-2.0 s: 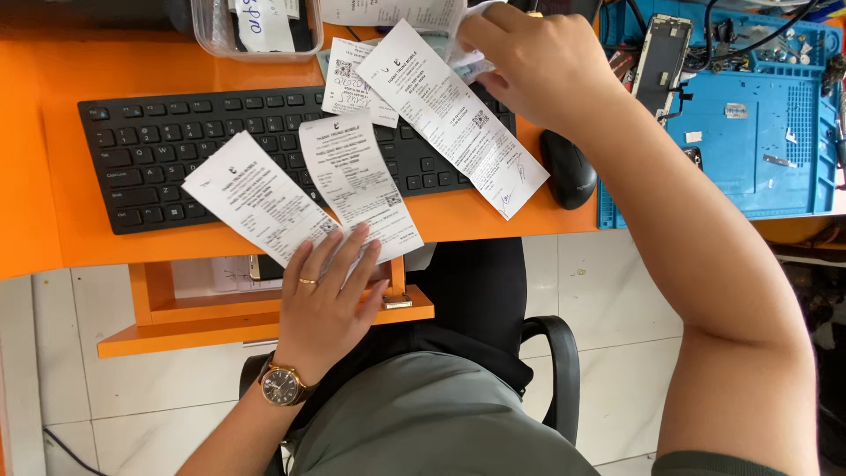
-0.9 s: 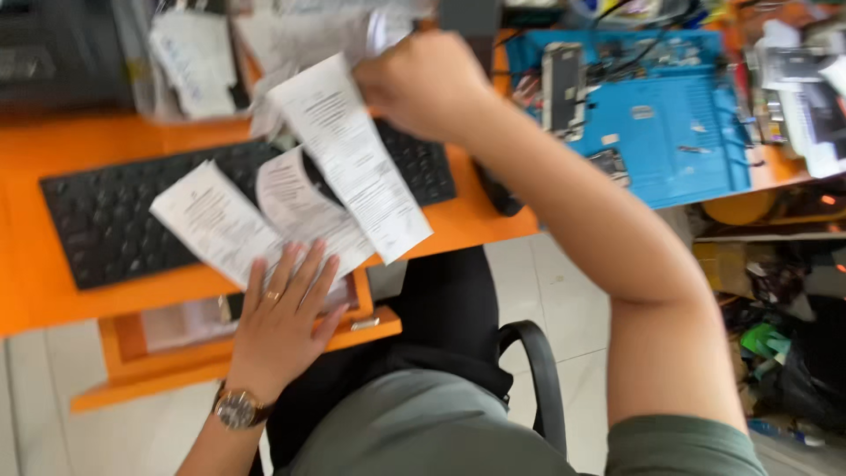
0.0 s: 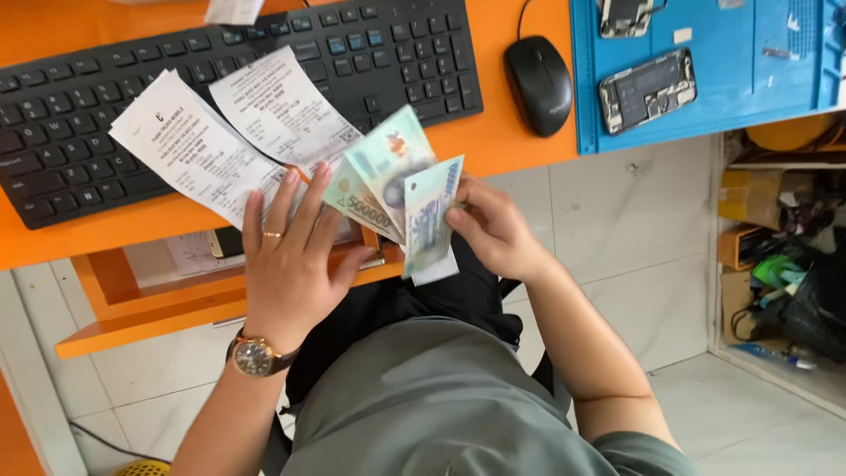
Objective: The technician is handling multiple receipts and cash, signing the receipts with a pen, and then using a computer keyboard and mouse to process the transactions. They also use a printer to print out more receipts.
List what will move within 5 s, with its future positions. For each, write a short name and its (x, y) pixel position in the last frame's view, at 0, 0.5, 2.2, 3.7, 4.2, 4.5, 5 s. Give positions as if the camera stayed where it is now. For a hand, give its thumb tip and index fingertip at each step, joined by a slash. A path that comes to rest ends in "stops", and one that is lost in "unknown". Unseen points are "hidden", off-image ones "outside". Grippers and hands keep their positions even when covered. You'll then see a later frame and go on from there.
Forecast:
long signed white receipt: (436, 268) (436, 268) (408, 242) outside stops
bunch of green banknotes: (397, 185) (373, 204) (594, 64) stops
left hand: (372, 248)/(339, 222) (367, 234)/(356, 206) (318, 243)/(323, 219) (314, 244)/(315, 216) (275, 256)/(273, 228) (271, 268)/(257, 223) (311, 271)/(300, 225)
right hand: (456, 221)/(452, 227) (416, 238)/(407, 235) (439, 230)/(428, 213) unknown

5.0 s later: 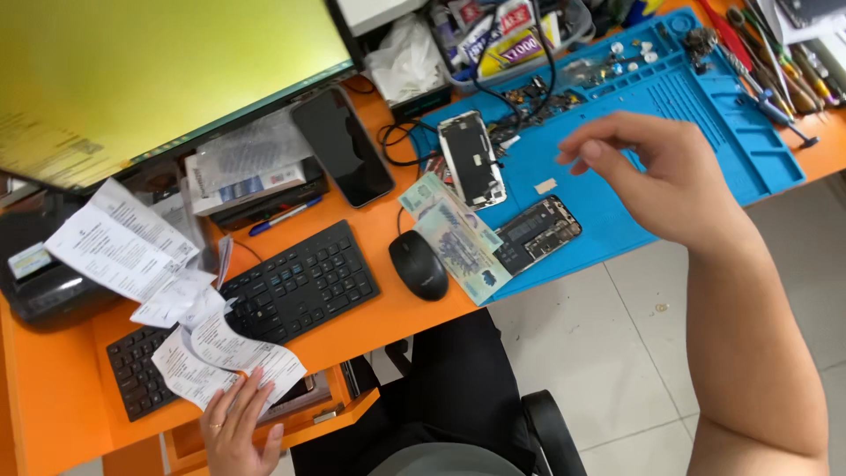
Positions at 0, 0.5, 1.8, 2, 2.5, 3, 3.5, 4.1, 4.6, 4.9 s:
blue and white pen: hidden hidden hidden hidden hidden hidden hidden hidden outside (533, 98)
yellow T7000 glue tube: (518, 48) (518, 48) (518, 48) (518, 48) outside (509, 54) stops
left hand: (275, 427)/(270, 390) (271, 423)/(259, 399) (268, 419)/(256, 397) (267, 418)/(256, 396) (271, 423)/(260, 395) (268, 419)/(256, 396) (274, 421)/(265, 397) (286, 420)/(271, 392) (287, 420)/(276, 396) (279, 404)/(272, 374)
right hand: (583, 152)/(562, 153) (546, 6)/outside (536, 5)/outside (533, 19)/(539, 13) outside outside/(569, 5) outside (570, 3)/(564, 1) outside unknown

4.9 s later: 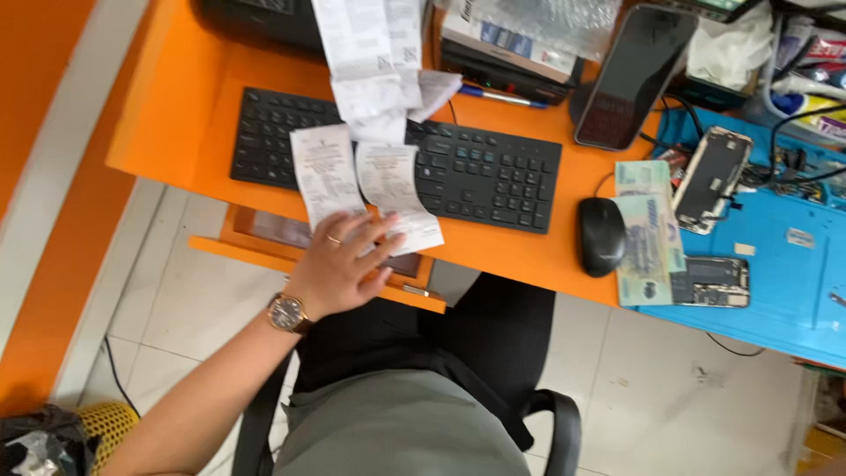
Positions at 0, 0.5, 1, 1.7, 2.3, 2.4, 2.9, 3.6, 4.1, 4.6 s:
stack of white receipts: (326, 178) (326, 178) (326, 178) (326, 178) (326, 178) (326, 178) (413, 195) (474, 214) (453, 214) (452, 204)
blue and white pen: (842, 178) (499, 257) (505, 256) (500, 264) (505, 270) (513, 282) (463, 280) (536, 253) (523, 255) (505, 260)
left hand: (389, 261)/(404, 231) (432, 293)/(435, 242) (428, 278)/(433, 245) (428, 278)/(436, 247) (427, 277)/(438, 247) (433, 284)/(443, 247) (431, 249)/(462, 244) (434, 272)/(441, 251) (440, 304)/(445, 259) (442, 311)/(445, 251)

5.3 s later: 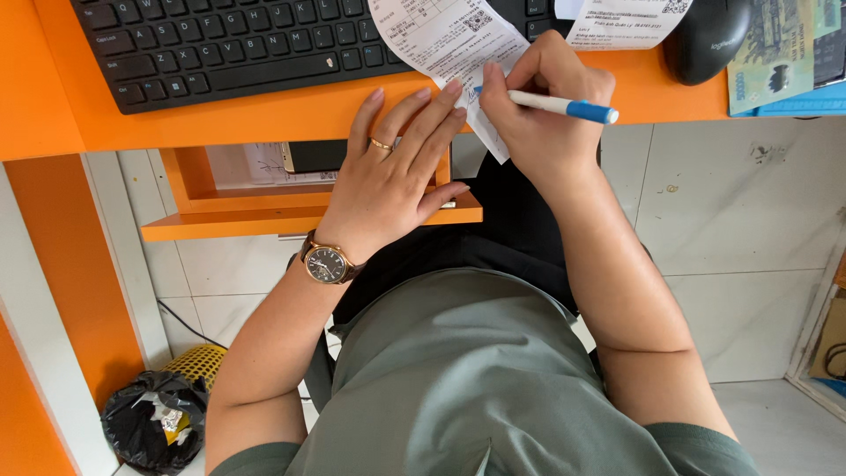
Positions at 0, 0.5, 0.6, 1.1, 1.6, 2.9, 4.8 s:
stack of white receipts: (449, 37) (449, 33) (447, 41) (468, 68) (463, 80) (510, 225) outside
curled white receipt: (627, 21) (627, 21) (627, 21) (627, 21) (607, 52) (534, 153) hidden
blue and white pen: (547, 103) (557, 110) (577, 147) (772, 48) (769, 86) (595, 226) (165, 18)
left hand: (463, 185)/(462, 116) (462, 183)/(465, 116) (464, 179)/(465, 119) (449, 187)/(464, 143) (470, 143)/(451, 133) (512, 211)/(503, 197) (102, 41)/outside
right hand: (496, 70)/(528, 102) (512, 72)/(537, 109) (550, 97)/(549, 125) (739, 38)/(712, 33) (668, 85)/(687, 17) (576, 194)/(598, 153) (243, 45)/outside

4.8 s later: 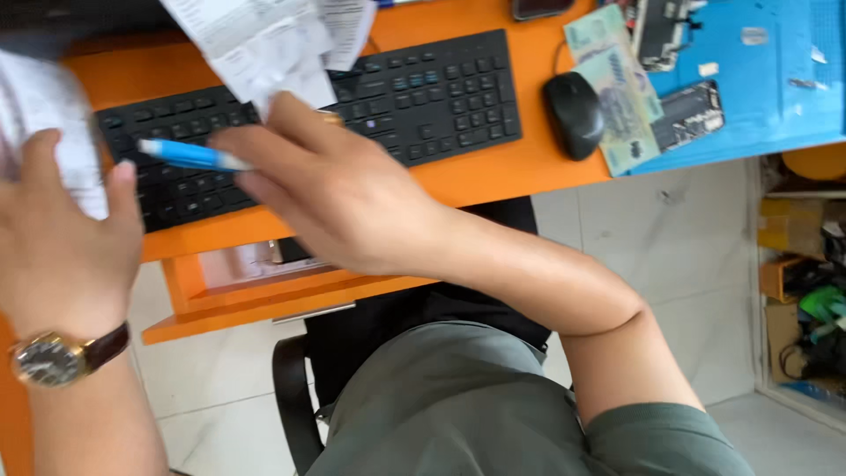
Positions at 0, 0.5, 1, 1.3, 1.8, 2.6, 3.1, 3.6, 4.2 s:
stack of white receipts: (46, 126) (38, 169) stops
blue and white pen: (205, 157) (492, 91) stops
black computer mouse: (574, 115) (568, 91) (558, 107) (551, 97) (552, 96) (544, 101) stops
left hand: (120, 176)/(59, 149) (252, 121)/(197, 75) (220, 24)/(163, 30) (223, 29)/(167, 47) (281, 170)/(235, 159) (280, 171)/(238, 149) stops
right hand: (264, 169)/(230, 138) (552, 76)/(555, 43) (544, 118)/(555, 81) (535, 112)/(545, 77) (532, 106)/(542, 75) (527, 112)/(543, 72) (530, 114)/(541, 79) stops

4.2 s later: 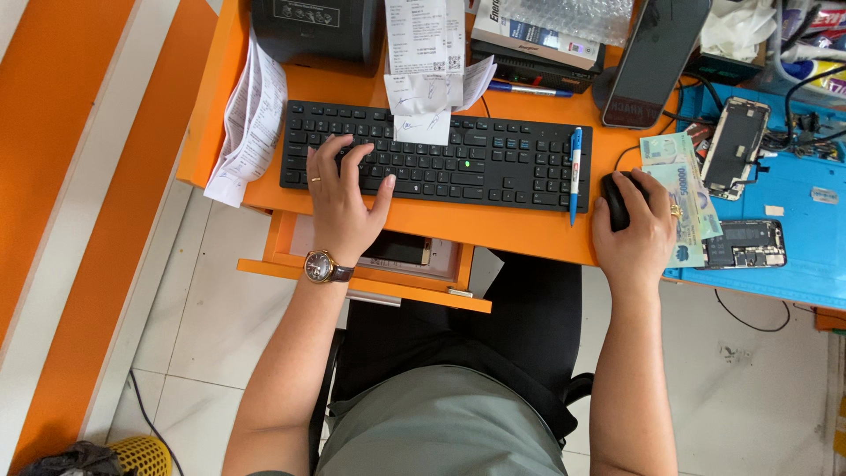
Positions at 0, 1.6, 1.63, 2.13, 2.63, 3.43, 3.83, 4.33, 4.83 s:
black computer mouse: (623, 201) (606, 218) (606, 218) (625, 205) (632, 209) (635, 213) (619, 206) stops

